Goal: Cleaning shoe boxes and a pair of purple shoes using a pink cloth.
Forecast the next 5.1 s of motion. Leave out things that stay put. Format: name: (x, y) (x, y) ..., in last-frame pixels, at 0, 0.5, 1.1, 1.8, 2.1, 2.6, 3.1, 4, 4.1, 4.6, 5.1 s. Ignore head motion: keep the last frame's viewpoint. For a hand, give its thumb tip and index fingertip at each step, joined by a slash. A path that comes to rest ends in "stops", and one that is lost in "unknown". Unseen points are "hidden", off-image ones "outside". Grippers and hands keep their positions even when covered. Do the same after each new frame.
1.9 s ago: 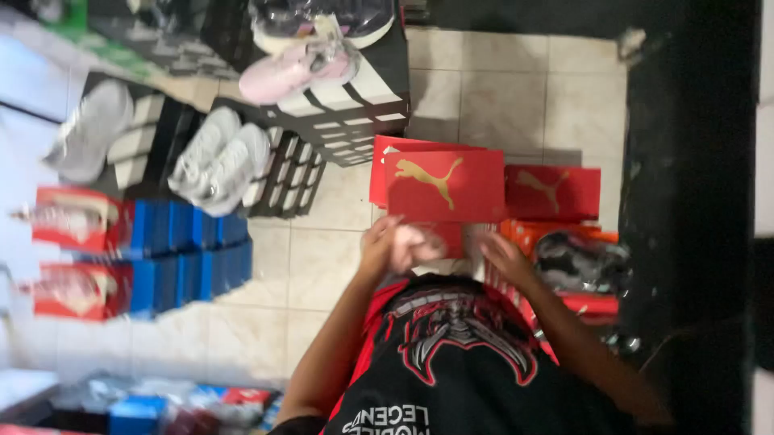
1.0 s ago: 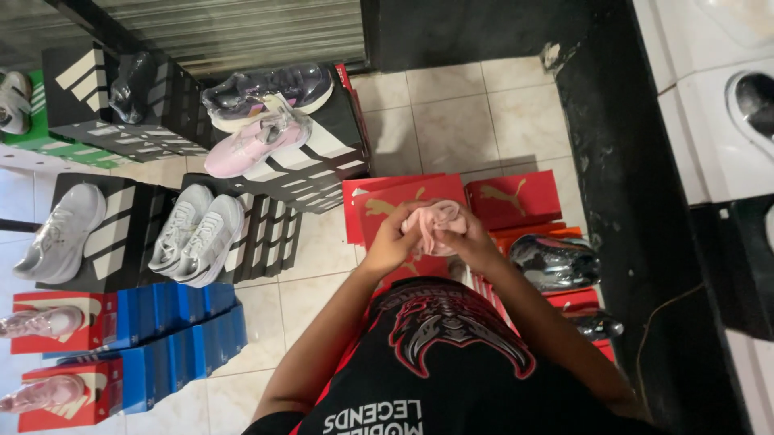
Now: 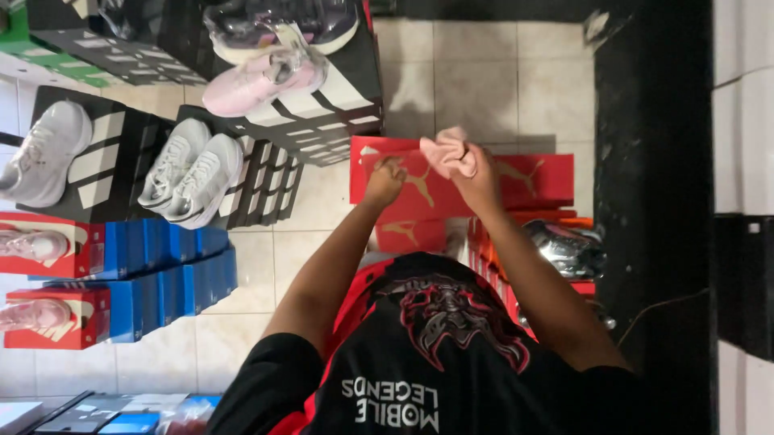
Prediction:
pink cloth: (449, 152) (432, 158) (411, 163) (417, 158) (411, 156) (397, 169) (463, 157) (376, 166) (390, 174) (409, 176) (377, 178)
red shoe box with gold Puma logo: (426, 186) (416, 172) (412, 167) (416, 173) (418, 174) (419, 177) (422, 180) (412, 180) (416, 180) (423, 175) (424, 180)
left hand: (407, 167)/(403, 159) (382, 186)/(374, 171) (377, 188)/(374, 172) (376, 188)/(374, 173) (374, 187)/(372, 172) (377, 188)/(374, 173) (378, 185)/(376, 171) (347, 182)/(349, 172) (346, 185)/(348, 174) (358, 184)/(354, 173) (358, 187)/(357, 174)
right hand: (451, 170)/(464, 144) (420, 179)/(432, 153) (388, 154)/(394, 151) (391, 144)/(397, 149) (389, 141)/(393, 152) (392, 162)/(382, 160) (451, 150)/(451, 152) (369, 200)/(367, 174) (387, 208)/(380, 183) (400, 213)/(396, 188) (381, 210)/(372, 194)

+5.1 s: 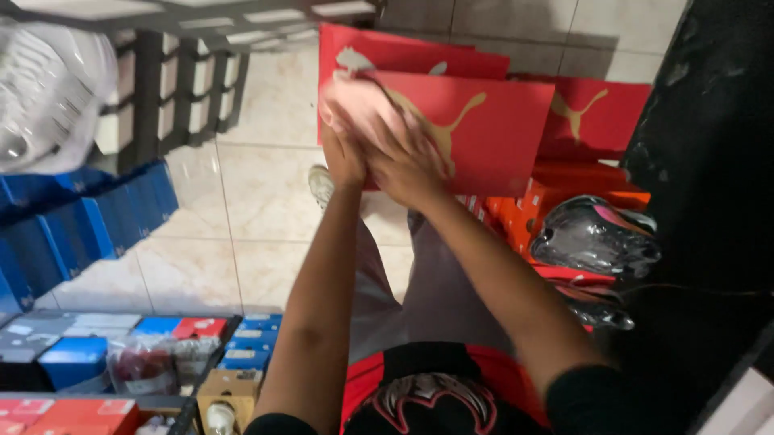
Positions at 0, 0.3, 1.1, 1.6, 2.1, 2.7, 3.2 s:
pink cloth: (366, 111) (506, 75) (411, 102) (373, 77) (393, 72) (475, 68) (526, 111)
left hand: (334, 126)/(332, 97) (358, 119)/(347, 93) (354, 113)/(341, 97) (334, 96)/(329, 86) (311, 119)/(300, 99) (355, 108)/(343, 99) (366, 101)/(337, 98)
right hand: (370, 168)/(356, 142) (475, 118)/(491, 79) (408, 164)/(408, 132) (367, 135)/(358, 104) (380, 112)/(373, 85) (443, 121)/(460, 71) (507, 113)/(511, 109)

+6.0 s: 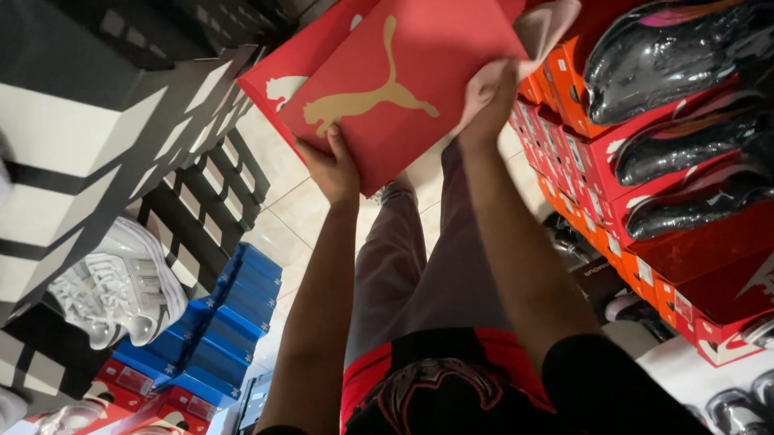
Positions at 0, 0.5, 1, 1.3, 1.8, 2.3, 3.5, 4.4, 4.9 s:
pink cloth: (508, 66) (422, 150) (386, 177) (387, 228) (398, 207) (316, 137) (311, 125) (366, 51) (374, 9)
red shoe box with gold Puma logo: (393, 91) (397, 87) (389, 82) (394, 89) (375, 94) (375, 78) (380, 82) (400, 80) (391, 78)
left hand: (334, 125)/(292, 122) (334, 126)/(291, 123) (329, 130)/(290, 129) (329, 132)/(287, 131) (401, 211)/(379, 199) (297, 133)/(296, 125) (297, 124)/(307, 114) (353, 0)/(366, 15) outside
right hand: (510, 71)/(496, 53) (442, 136)/(442, 133) (375, 170)/(380, 168) (391, 208)/(398, 222) (409, 213)/(382, 210) (400, 122)/(376, 29) (411, 122)/(383, 32) (409, 135)/(394, 48) (397, 134)/(378, 45)

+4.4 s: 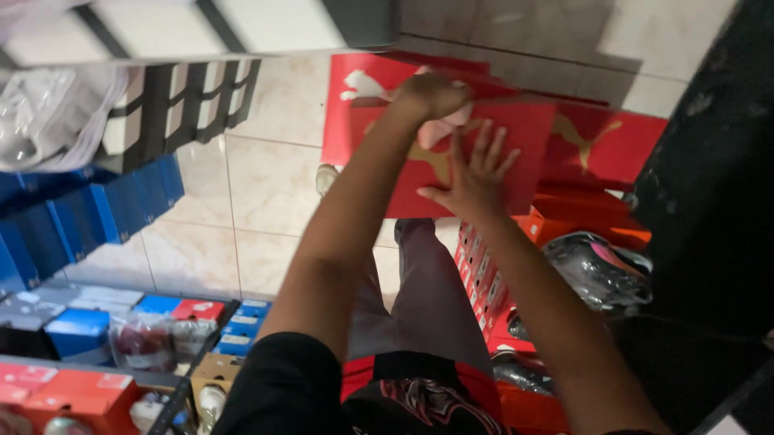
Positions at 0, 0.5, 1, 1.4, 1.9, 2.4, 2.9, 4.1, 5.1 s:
pink cloth: (444, 118) (469, 100) (559, 115) (402, 96) (353, 159) (336, 193) hidden (488, 147) (514, 150)
red shoe box with gold Puma logo: (450, 157) (447, 152) (448, 154) (455, 154) (443, 139) (430, 141) (436, 146) (433, 156) (439, 152)
left hand: (469, 86)/(461, 97) (495, 84)/(479, 91) (616, 125)/(568, 116) (420, 64)/(402, 72) (333, 161)/(347, 158) (340, 193)/(330, 184) (452, 215)/(458, 222) (399, 143)/(378, 111) (400, 142)/(381, 108)
right hand: (418, 193)/(457, 131) (411, 185)/(453, 122) (447, 166)/(466, 134) (411, 178)/(457, 118) (416, 175)/(467, 109) (407, 174)/(458, 110) (405, 174)/(454, 113) (473, 182)/(499, 166) (503, 155)/(510, 141)

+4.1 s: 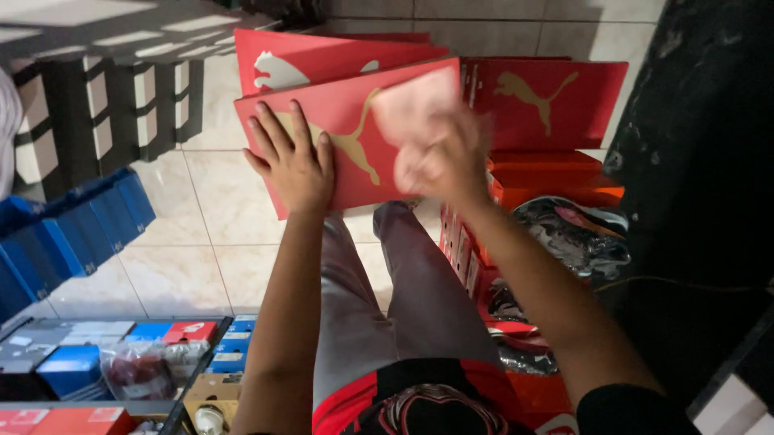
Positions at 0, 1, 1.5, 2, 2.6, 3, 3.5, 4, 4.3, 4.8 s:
pink cloth: (417, 121) (461, 122) (487, 187) (456, 164) (376, 50) (395, 32) (408, 38) (434, 45) (336, 42) (336, 65)
red shoe box with gold Puma logo: (357, 139) (364, 134) (365, 135) (372, 126) (331, 118) (337, 110) (333, 118) (338, 107) (360, 113) (359, 101)
left hand: (327, 131)/(296, 100) (327, 130)/(298, 97) (292, 153)/(262, 122) (191, 170)/(222, 99) (161, 102)/(219, 85) (161, 98)/(201, 65) (170, 118)/(208, 79) (166, 105)/(208, 63) (170, 112)/(216, 88) (178, 101)/(217, 81)
right hand: (410, 161)/(433, 140) (449, 128)/(457, 113) (479, 186)/(481, 173) (468, 141)/(502, 105) (347, 71)/(395, 27) (376, 26)/outside (360, 65)/(408, 25) (387, 56)/(458, 27) (312, 85)/(332, 27) (320, 119)/(350, 62)

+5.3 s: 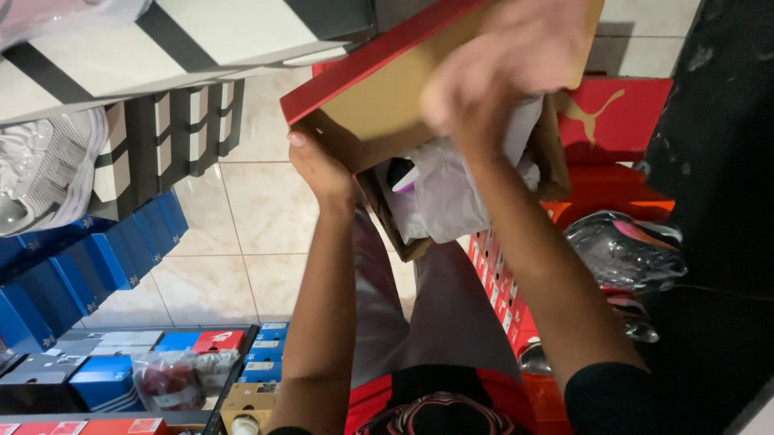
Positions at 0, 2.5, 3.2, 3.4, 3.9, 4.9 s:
pink cloth: (508, 60) (638, 180) (665, 176) (665, 171) (481, 215) (435, 207)
red shoe box with gold Puma logo: (441, 130) (606, 139) (628, 138) (617, 145) stops
red shoe box with gold Puma logo: hidden hidden hidden (404, 188) (404, 188) (378, 178)
left hand: (284, 131)/(317, 114) (567, 136)/(554, 134) (573, 141)/(553, 130) (540, 178)/(523, 162) (364, 245)/(362, 245) (367, 196)/(343, 187)
right hand: (447, 90)/(489, 66) (627, 141)/(644, 140) (675, 149)/(681, 153) (681, 146)/(724, 134) (497, 212)/(506, 201) (425, 189)/(436, 187)

